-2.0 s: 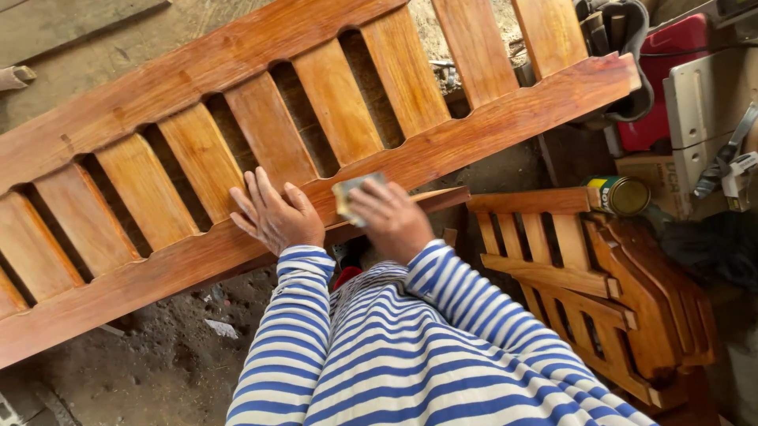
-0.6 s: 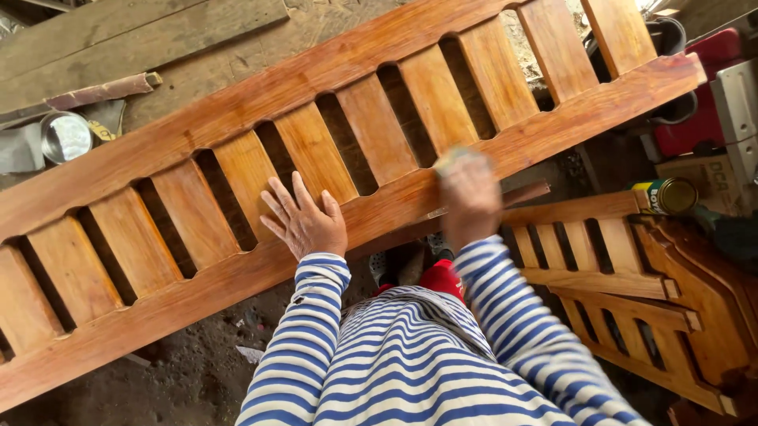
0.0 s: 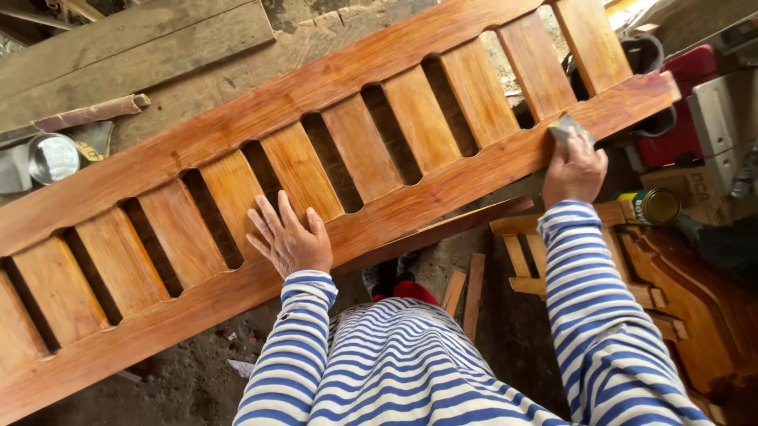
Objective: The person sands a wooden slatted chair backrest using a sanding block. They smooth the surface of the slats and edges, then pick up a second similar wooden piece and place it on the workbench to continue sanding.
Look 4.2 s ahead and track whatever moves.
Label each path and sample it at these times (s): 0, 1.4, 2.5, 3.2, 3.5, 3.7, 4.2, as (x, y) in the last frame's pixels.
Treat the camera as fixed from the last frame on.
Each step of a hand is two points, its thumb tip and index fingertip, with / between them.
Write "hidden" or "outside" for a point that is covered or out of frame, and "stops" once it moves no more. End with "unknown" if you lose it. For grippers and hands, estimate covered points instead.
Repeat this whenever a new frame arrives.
gray sanding block: (568, 133) (495, 163) (449, 181) (398, 210) (379, 220) (242, 300) (233, 365)
left hand: (311, 214)/(280, 194) (307, 214)/(274, 196) (171, 281)/(130, 267) (172, 282)/(132, 268) (174, 282)/(135, 269) (170, 283)/(138, 268) (242, 362)/(251, 333)
right hand: (560, 139)/(566, 132) (513, 175)/(493, 166) (440, 189)/(447, 194) (392, 219)/(396, 216) (365, 227)/(370, 228) (238, 321)/(241, 317) (232, 362)/(226, 349)

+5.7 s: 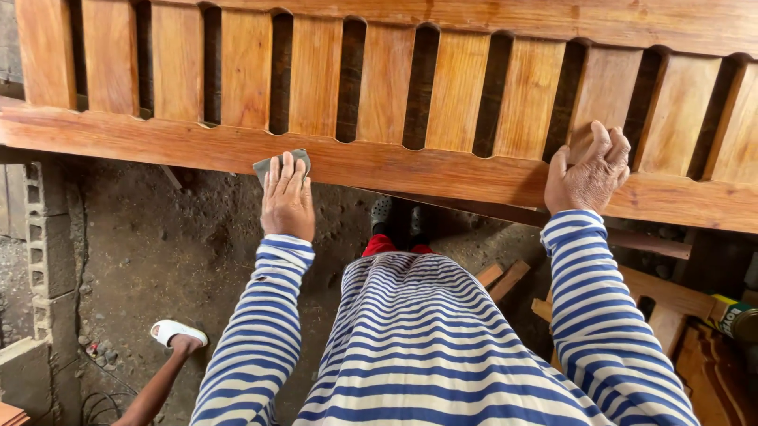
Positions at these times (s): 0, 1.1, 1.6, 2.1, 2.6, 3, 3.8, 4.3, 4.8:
gray sanding block: (282, 167) (450, 180) (305, 158) (481, 182) (216, 155) (356, 165) (226, 151) (245, 165) (53, 128)
left hand: (306, 180)/(300, 160) (485, 212)/(493, 194) (333, 166)/(331, 142) (507, 208)/(518, 181) (241, 152)/(230, 135) (385, 193)/(396, 172) (248, 169)/(258, 145) (276, 182)/(278, 156) (84, 126)/(68, 108)
right hand: (565, 150)/(591, 126) (571, 147)/(593, 129) (581, 151)/(594, 131) (583, 150)/(595, 134) (571, 157)/(582, 138) (472, 138)/(484, 115) (476, 140)/(482, 124) (483, 142)/(485, 131) (491, 144)/(488, 129)

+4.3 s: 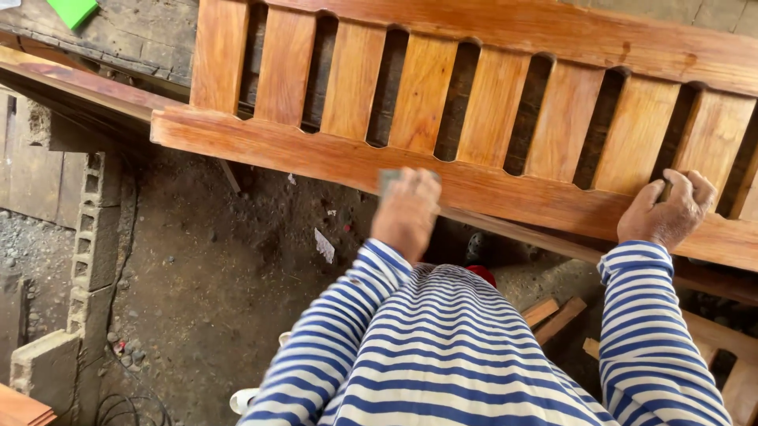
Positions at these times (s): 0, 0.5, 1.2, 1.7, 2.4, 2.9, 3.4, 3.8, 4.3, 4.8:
gray sanding block: (400, 185) (216, 130) (171, 115) (382, 171) (402, 171) (598, 218) (492, 203) (624, 223) (531, 201) (474, 154)
left hand: (431, 205)/(437, 180) (244, 130)/(233, 112) (196, 116)/(192, 98) (407, 197)/(416, 172) (423, 193)/(427, 171) (620, 256)/(640, 236) (498, 235)/(516, 214) (646, 258)/(675, 241) (537, 230)/(568, 215) (484, 166)/(490, 141)
right hand: (665, 186)/(664, 175) (669, 189)/(664, 173) (670, 191)/(661, 174) (663, 194)/(659, 179) (750, 221)/(752, 217) outside (752, 224)/outside outside (754, 228)/outside (707, 224)/outside

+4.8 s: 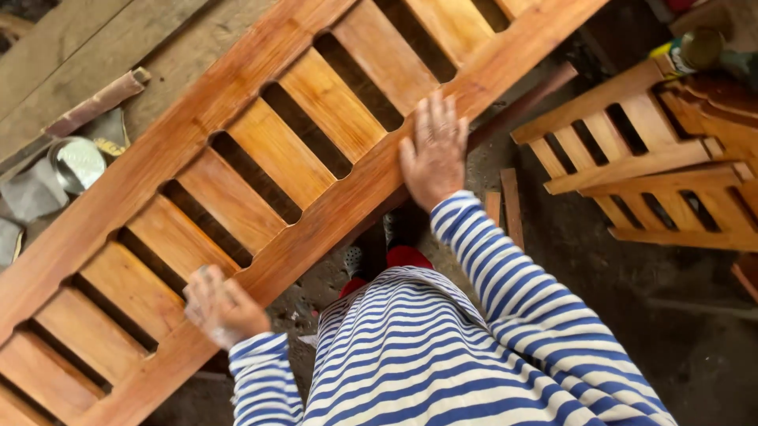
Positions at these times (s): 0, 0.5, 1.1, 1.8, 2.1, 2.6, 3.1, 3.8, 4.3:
gray sanding block: (208, 290) (291, 227) (350, 197) (413, 76) (425, 70) (432, 69) (435, 71) (427, 79) (450, 124)
short wooden panel with four slats: (616, 134) (616, 134) (616, 134) (616, 134) (616, 134) (631, 128) (607, 146) (582, 165) (627, 248)
left hand: (228, 284)/(211, 267) (321, 242)/(320, 218) (367, 212)/(378, 193) (422, 88)/(419, 64) (429, 83)/(426, 65) (439, 85)/(429, 68) (443, 77)/(430, 69) (432, 90)/(426, 72) (456, 119)/(451, 101)
right hand: (401, 138)/(422, 98) (389, 276)/(388, 258) (462, 327)/(468, 319) (588, 254)/(582, 251) (624, 184)/(637, 171) (646, 131)/(667, 119) (610, 140)/(624, 141) (604, 180)/(606, 184) (636, 269)/(645, 283)

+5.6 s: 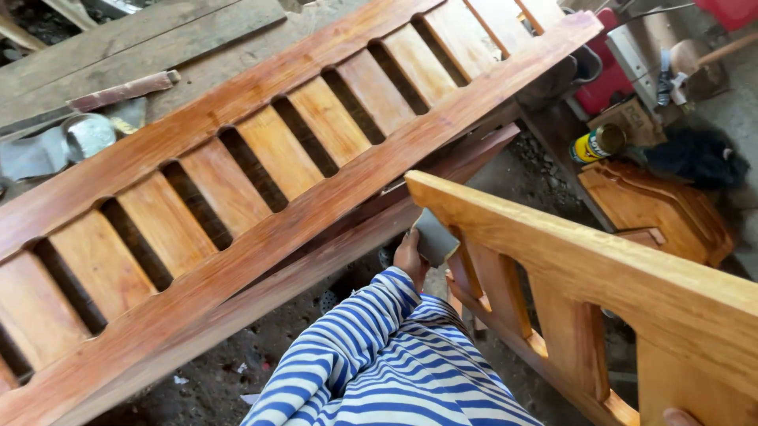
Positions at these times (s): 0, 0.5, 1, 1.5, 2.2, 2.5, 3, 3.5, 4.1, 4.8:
gray sanding block: (435, 237) (477, 211) (375, 165) (172, 231) (145, 224) (144, 223) (142, 226) (108, 253) (238, 283) (254, 281)
short wooden panel with four slats: (571, 310) (604, 246) (529, 148) (316, 167) (275, 171) (272, 173) (272, 172) (266, 169) stops
left hand: (419, 224)/(417, 226) (457, 197)/(458, 195) (338, 167)/(343, 159) (134, 248)/(132, 246) (112, 241)/(113, 240) (112, 240)/(115, 236) (112, 245)/(113, 240) (88, 270)/(62, 256) (271, 285)/(249, 265) (288, 278)/(277, 262)

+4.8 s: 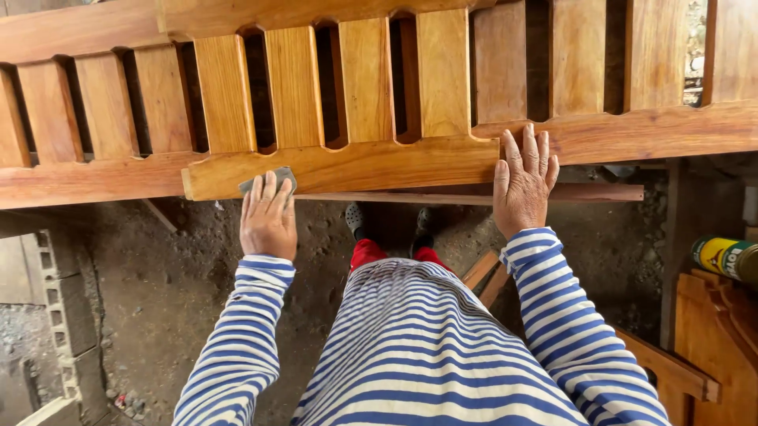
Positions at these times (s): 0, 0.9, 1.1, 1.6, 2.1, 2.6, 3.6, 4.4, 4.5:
gray sanding block: (269, 185) (331, 158) (458, 168) (180, 182) (198, 166) (272, 149) (428, 158) (475, 156) (399, 155)
left hand: (300, 200)/(298, 179) (356, 181)/(349, 156) (475, 197)/(479, 171) (190, 190)/(184, 175) (185, 148)/(202, 145) (206, 145)/(240, 152) (257, 153)/(256, 128) stops
right hand: (501, 164)/(507, 133) (504, 168)/(505, 135) (504, 171)/(507, 137) (495, 159)/(494, 138) (212, 214)/(180, 184) (268, 176)/(258, 152) (420, 161)/(421, 154) (459, 158)/(465, 148) (385, 159)/(388, 151)

